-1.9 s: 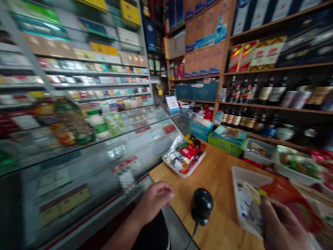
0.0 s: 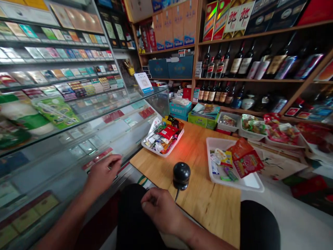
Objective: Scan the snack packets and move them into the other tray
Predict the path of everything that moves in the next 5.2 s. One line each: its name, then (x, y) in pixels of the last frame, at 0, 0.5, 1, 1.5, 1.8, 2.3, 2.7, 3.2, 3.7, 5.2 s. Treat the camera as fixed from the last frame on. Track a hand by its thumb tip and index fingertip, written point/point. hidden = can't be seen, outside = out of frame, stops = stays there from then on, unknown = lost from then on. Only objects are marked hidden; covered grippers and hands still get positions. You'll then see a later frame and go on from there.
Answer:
small red snack packet: (166, 133) (166, 133) (170, 132) (171, 130) (180, 134) (188, 137) (188, 143) (189, 150) (190, 150) (228, 156)
left hand: (120, 162)/(121, 159) (160, 135)/(160, 133) (163, 127)/(163, 128) (163, 136)/(160, 135) (169, 141)/(167, 141) (180, 143)/(180, 144) (181, 151)/(181, 151) (182, 158)/(182, 158) (182, 157)/(183, 157) (191, 153)/(192, 153)
right hand: (145, 206)/(142, 206) (174, 169)/(172, 170) (178, 166)/(176, 167) (180, 149)/(179, 149) (182, 141)/(181, 142) (190, 145)/(189, 144) (193, 151)/(192, 149) (193, 157)/(192, 155) (195, 157)/(193, 156) (221, 161)/(219, 158)

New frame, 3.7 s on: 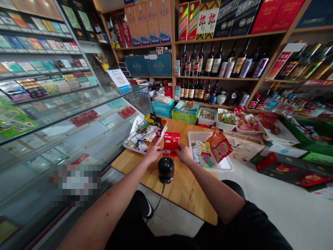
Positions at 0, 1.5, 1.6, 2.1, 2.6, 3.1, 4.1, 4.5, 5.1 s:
small red snack packet: (171, 144) (201, 146) (199, 146) (201, 151) stops
white and red snack packet: hidden hidden hidden hidden hidden (160, 132) (163, 127) (157, 127) (167, 129)
left hand: (165, 152)/(166, 152) (173, 148)/(173, 147) (163, 149)/(164, 148) (146, 156)/(148, 155) (149, 147)/(150, 145) (160, 142)/(164, 137) (157, 133)/(156, 128) (150, 133)/(150, 136) (152, 139)/(154, 136)
right hand: (177, 150)/(175, 150) (199, 150)/(197, 148) (196, 150)/(194, 148) (184, 149)/(183, 147) (167, 145)/(165, 141) (161, 138)/(159, 133) (171, 119)/(174, 118) (169, 128)/(170, 128) (166, 133)/(164, 136)

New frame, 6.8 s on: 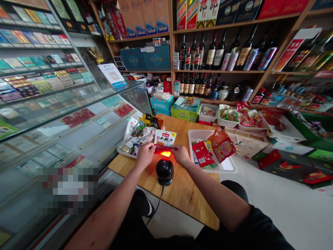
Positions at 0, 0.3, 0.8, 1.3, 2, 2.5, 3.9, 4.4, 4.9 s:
white and red snack packet: (164, 142) (165, 144) (168, 140) (187, 136) (231, 147) (232, 153) (226, 154) stops
left hand: (156, 146)/(156, 150) (156, 147)/(157, 151) (159, 146)/(160, 149) (184, 147)/(186, 146) (224, 160)/(228, 152) (229, 161)/(231, 158) (134, 185)/(134, 184) (122, 192)/(124, 189) (137, 168)/(137, 167)
right hand: (171, 150)/(168, 150) (171, 152)/(168, 152) (175, 145)/(172, 147) (188, 137)/(185, 135) (229, 152)/(225, 151) (230, 158)/(229, 159) (215, 166)/(212, 173) (213, 165)/(212, 171) (188, 165)/(189, 171)

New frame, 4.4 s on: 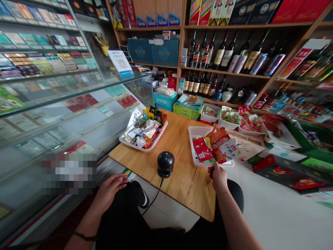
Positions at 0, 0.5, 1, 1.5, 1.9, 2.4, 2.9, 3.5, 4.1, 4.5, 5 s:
long pale yellow snack stick packet: (150, 130) (150, 130) (151, 130) (150, 129) (159, 135) (165, 136) (169, 140) (175, 145) (176, 144) (185, 143) (200, 144)
left hand: (124, 178)/(125, 176) (141, 157)/(140, 156) (153, 135)/(151, 138) (145, 132)/(140, 134) (146, 136)/(143, 136) (151, 132)/(153, 133) (157, 139)/(157, 139) (163, 146)/(163, 147) (165, 143)/(165, 144) (177, 135)/(176, 138) (197, 133)/(198, 133)
right hand: (214, 162)/(211, 168) (190, 159)/(190, 165) (182, 148)/(182, 155) (174, 141)/(173, 140) (177, 138)/(174, 132) (181, 137)/(180, 140) (184, 139)/(183, 142) (191, 143)/(189, 144) (193, 144)/(191, 144) (201, 149)/(201, 151) (214, 155)/(213, 157)

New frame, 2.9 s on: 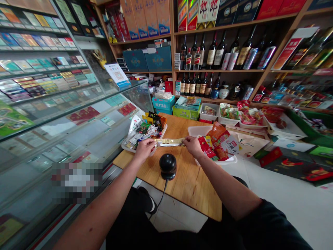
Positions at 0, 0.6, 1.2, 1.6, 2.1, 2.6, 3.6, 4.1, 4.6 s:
long pale yellow snack stick packet: (170, 142) (176, 147) (178, 146) (186, 143) (201, 142) (194, 139) stops
blue and white snack stick packet: hidden hidden hidden hidden hidden hidden hidden (134, 140) (151, 146)
left hand: (157, 142)/(157, 142) (164, 148)/(164, 149) (165, 145)/(165, 147) (176, 136)/(175, 139) (195, 133)/(196, 132) (191, 136)/(192, 132) unknown
right hand: (183, 140)/(183, 143) (191, 143)/(189, 144) (193, 143)/(191, 144) (201, 147)/(201, 150) (214, 152)/(214, 154) (211, 152)/(209, 151) (178, 145)/(177, 145) (173, 147)/(172, 147) (168, 146)/(167, 142)

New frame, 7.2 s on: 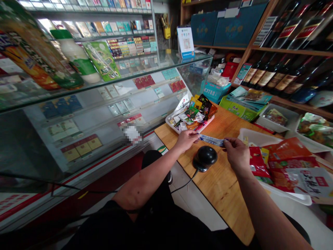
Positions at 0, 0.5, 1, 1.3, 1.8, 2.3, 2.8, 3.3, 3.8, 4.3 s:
blue and white snack stick packet: (211, 141) (214, 139) (216, 142) (215, 141) (213, 144) (216, 144) (243, 148) (268, 151) stops
left hand: (202, 135)/(200, 137) (207, 133)/(205, 135) (212, 136)/(209, 137) (214, 139)/(211, 138) (211, 143)/(209, 142) (212, 141)/(210, 140) (244, 139)/(241, 141) (271, 141)/(275, 131) (228, 136)/(228, 134) (190, 141)/(193, 139)
right hand: (225, 140)/(225, 139) (230, 140)/(229, 141) (233, 144)/(232, 146) (232, 144)/(232, 148) (230, 150)/(228, 150) (233, 149)/(230, 150) (264, 159)/(259, 159) (284, 169)/(281, 164) (266, 171)/(261, 168) (257, 171)/(253, 170)

